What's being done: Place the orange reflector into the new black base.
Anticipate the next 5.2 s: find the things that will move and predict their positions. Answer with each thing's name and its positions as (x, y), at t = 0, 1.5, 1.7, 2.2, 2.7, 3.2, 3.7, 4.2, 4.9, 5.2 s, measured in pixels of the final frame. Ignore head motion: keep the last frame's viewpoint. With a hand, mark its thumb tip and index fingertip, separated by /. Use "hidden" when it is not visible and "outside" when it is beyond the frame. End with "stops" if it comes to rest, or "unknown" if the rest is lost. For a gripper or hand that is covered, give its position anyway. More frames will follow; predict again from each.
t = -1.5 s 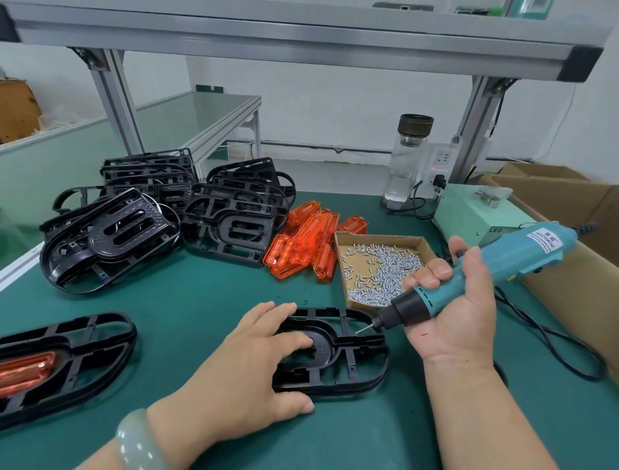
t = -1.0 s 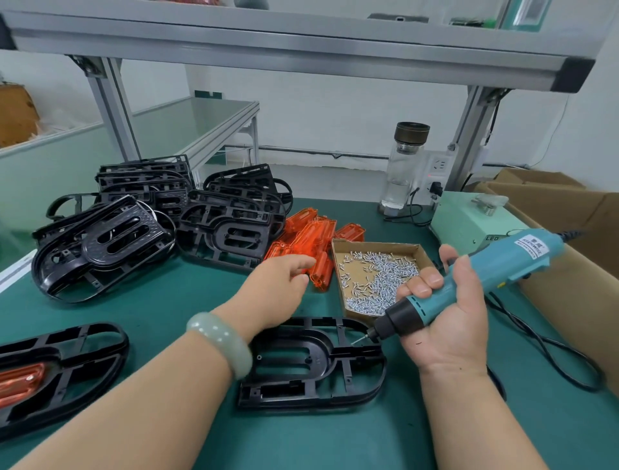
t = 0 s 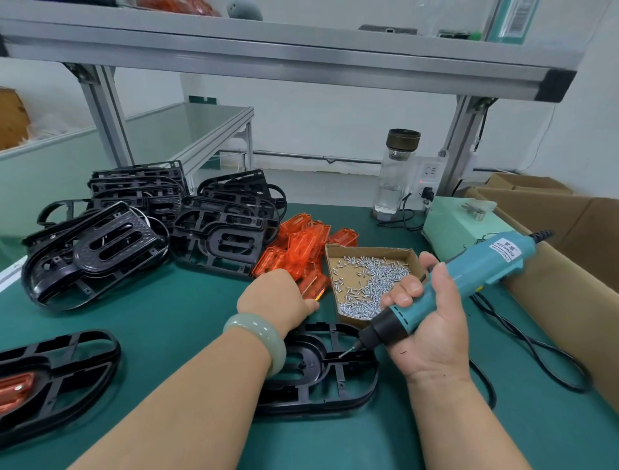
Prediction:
orange reflector: (313, 285) (290, 314) (291, 318) (285, 322) (252, 316) (266, 317) (273, 351) (280, 364) (279, 361) (285, 331)
left hand: (319, 298)/(288, 300) (271, 317)/(266, 296) (274, 322)/(267, 302) (263, 318)/(268, 302) (258, 311)/(282, 283) (259, 319)/(285, 286) (272, 332)/(278, 335) (285, 344)/(297, 344) (269, 347)/(276, 351) (264, 343)/(270, 337)
right hand: (435, 263)/(423, 255) (443, 261)/(429, 251) (445, 260)/(430, 251) stops

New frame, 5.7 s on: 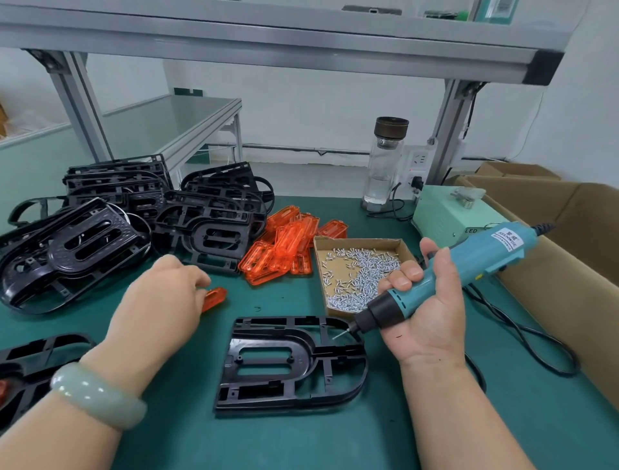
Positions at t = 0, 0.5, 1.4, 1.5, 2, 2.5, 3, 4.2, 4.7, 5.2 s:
orange reflector: (208, 300) (195, 306) stops
orange reflector: hidden (271, 261) (279, 274) (290, 278) (289, 286) (277, 289) (273, 319) (266, 356) (266, 360) (271, 361)
left hand: (199, 287)/(205, 281) (264, 270)/(261, 271) (276, 270)/(270, 272) (284, 274)/(279, 274) (289, 292)/(293, 244) (270, 283)/(279, 261) (272, 311)/(265, 299) (266, 347)/(265, 349) (257, 360)/(247, 357) (265, 357)/(264, 361)

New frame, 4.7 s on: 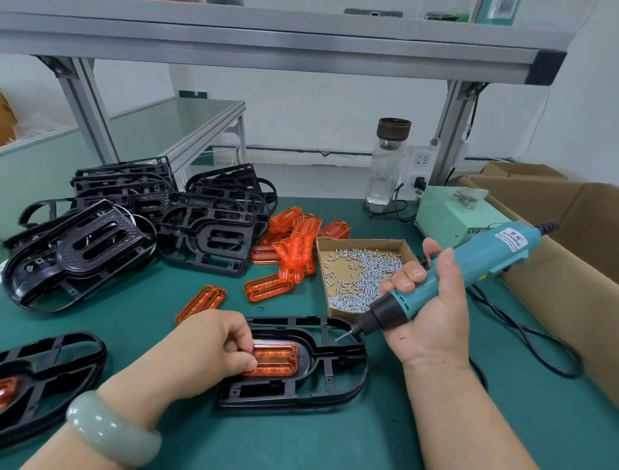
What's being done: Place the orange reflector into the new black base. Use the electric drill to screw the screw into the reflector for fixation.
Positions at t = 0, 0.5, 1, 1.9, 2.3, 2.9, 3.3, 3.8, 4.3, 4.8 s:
teal electric screwdriver: (457, 272) (449, 272) (449, 271) (448, 268) (446, 269) (444, 268) (439, 270) (435, 270) (435, 274) (430, 282)
black plastic base: (293, 363) (298, 364) (317, 367) stops
orange reflector: (268, 359) (272, 360) (289, 364) (280, 368) stops
small silver screw: hidden hidden hidden hidden hidden hidden hidden hidden (247, 322) (305, 328)
left hand: (259, 359)/(250, 356) (268, 357)/(266, 361) (284, 359)/(280, 366) (349, 291)/(341, 285) (344, 286)/(332, 285) (354, 269)/(349, 277) (319, 260)/(311, 256) (269, 298)/(251, 294) (248, 299)/(255, 292) (300, 325)/(302, 324)
right hand: (442, 249)/(425, 241) (436, 250)/(420, 240) (434, 249)/(417, 241) (437, 243)/(420, 242) (429, 245)/(414, 242) (426, 244)/(410, 243) (424, 245)/(407, 243) (422, 247)/(405, 243) (423, 246)/(407, 244) (429, 248)/(413, 250)

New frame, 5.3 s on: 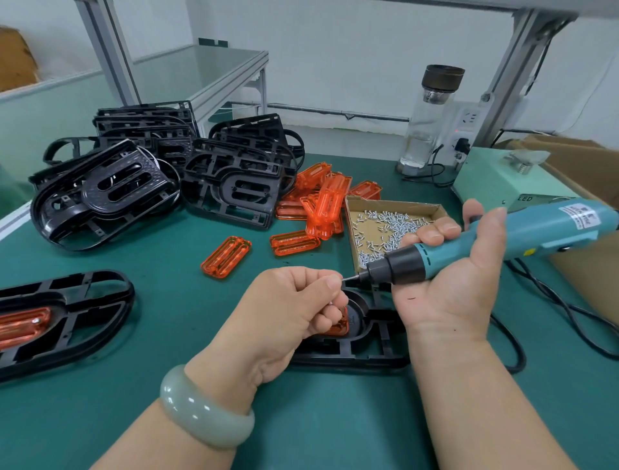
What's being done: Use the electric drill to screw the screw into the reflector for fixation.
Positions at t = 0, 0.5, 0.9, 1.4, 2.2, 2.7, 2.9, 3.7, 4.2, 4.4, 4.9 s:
teal electric screwdriver: (488, 242) (494, 240) (503, 228) (498, 209) (494, 192) (484, 182) (481, 180) (421, 160) (453, 167) (442, 167) (433, 169)
small silver screw: (341, 281) (336, 282) (343, 294) (343, 308) (345, 312) (346, 313) (347, 314) (349, 318) stops
left hand: (338, 277)/(344, 286) (330, 275)/(336, 268) (312, 285)/(316, 287) (329, 313)/(333, 312) (328, 315)/(331, 319) (328, 316)/(332, 322) (328, 317)/(330, 320) (331, 318)/(328, 321) (336, 316)/(329, 320) stops
right hand: (489, 204)/(467, 205) (496, 206)/(471, 201) (482, 201)/(463, 198) (455, 197)/(440, 188) (429, 195)/(421, 188) (418, 191)/(411, 184) (413, 191)/(407, 183) (359, 202)/(350, 182) (382, 202)/(374, 185) (366, 208)/(369, 193) (354, 214)/(358, 194)

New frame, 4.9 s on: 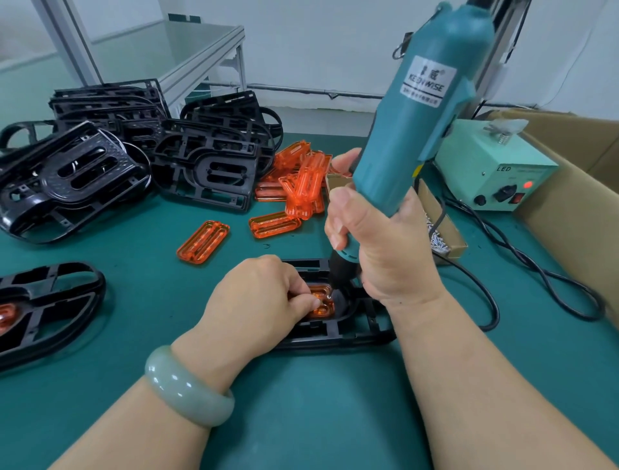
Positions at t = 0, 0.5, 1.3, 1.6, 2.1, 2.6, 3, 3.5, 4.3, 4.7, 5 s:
teal electric screwdriver: (406, 136) (442, 151) (487, 184) (480, 192) (479, 197) (473, 199) (473, 208) (474, 210) (476, 208) stops
orange reflector: (317, 301) (317, 301) (303, 301) stops
small silver screw: hidden hidden hidden (232, 261) (225, 265) (272, 267) (312, 268) (323, 262) (322, 261) (321, 262) (318, 265)
left hand: (318, 293)/(307, 298) (322, 293)/(315, 291) (239, 251)/(229, 225) (241, 226)/(242, 223) (230, 245)/(229, 223) (242, 222)/(249, 220) (298, 248)/(297, 236) (316, 250)/(327, 268) (313, 249)/(311, 291) (315, 247)/(324, 256) (274, 291)/(273, 288)
right hand: (327, 188)/(331, 166) (358, 194)/(348, 172) (439, 168)/(426, 160) (447, 171)/(429, 165) (451, 170)/(431, 168) (451, 170)/(431, 169) (461, 172)/(441, 172) (471, 175)/(447, 177) stops

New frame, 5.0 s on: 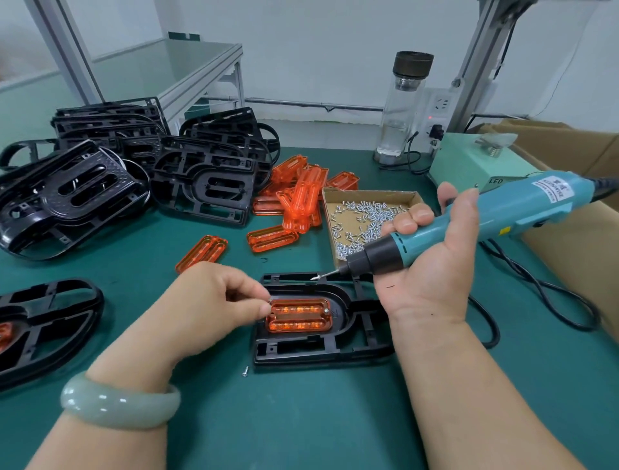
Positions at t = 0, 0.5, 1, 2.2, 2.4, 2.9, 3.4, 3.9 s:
teal electric screwdriver: (471, 220) (456, 200) (418, 187) (323, 162) (322, 164) (317, 167) (364, 174) (416, 161)
black plastic base: (327, 321) (344, 328) stops
orange reflector: (299, 315) (318, 322) stops
small silver screw: (315, 278) (309, 302) (294, 314) (292, 317) stops
left hand: (271, 306)/(270, 302) (301, 340)/(296, 306) (300, 338)/(296, 308) (305, 333)/(305, 322) (304, 330)/(297, 321) (300, 332)/(264, 324) (305, 334)/(297, 321) (303, 331)/(297, 309)
right hand: (460, 188)/(438, 189) (418, 177)/(403, 180) (364, 188)/(355, 182) (261, 226)/(268, 208) (257, 228)/(260, 198) (257, 238)/(261, 212) (293, 217)/(293, 185) (323, 197)/(310, 167)

